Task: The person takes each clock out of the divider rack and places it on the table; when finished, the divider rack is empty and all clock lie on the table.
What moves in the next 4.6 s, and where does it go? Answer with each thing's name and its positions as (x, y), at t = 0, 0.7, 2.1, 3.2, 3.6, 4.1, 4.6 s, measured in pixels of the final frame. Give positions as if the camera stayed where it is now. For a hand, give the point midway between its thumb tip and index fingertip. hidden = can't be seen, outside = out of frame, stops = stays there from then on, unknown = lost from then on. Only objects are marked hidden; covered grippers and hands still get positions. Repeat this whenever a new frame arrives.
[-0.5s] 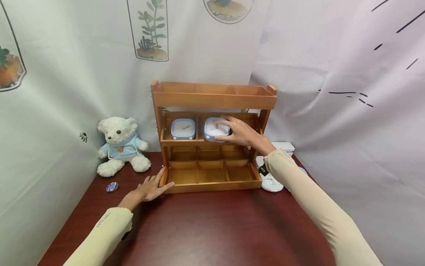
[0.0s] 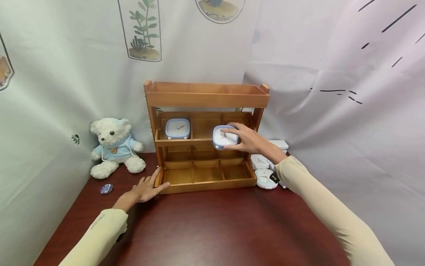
light blue square alarm clock: (225, 137) (251, 157) (292, 197) stops
right hand: (220, 140) (247, 160) (291, 203) (286, 188) (263, 165) (231, 145) (200, 131)

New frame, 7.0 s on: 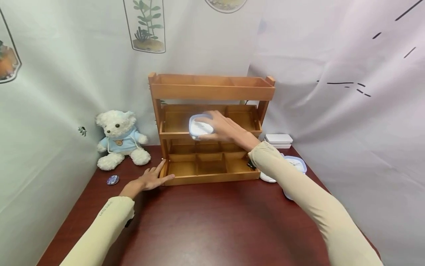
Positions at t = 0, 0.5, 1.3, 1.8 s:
light blue square alarm clock: (201, 126) (230, 143) (268, 181) (273, 191)
right hand: (193, 130) (223, 146) (263, 185) (269, 195)

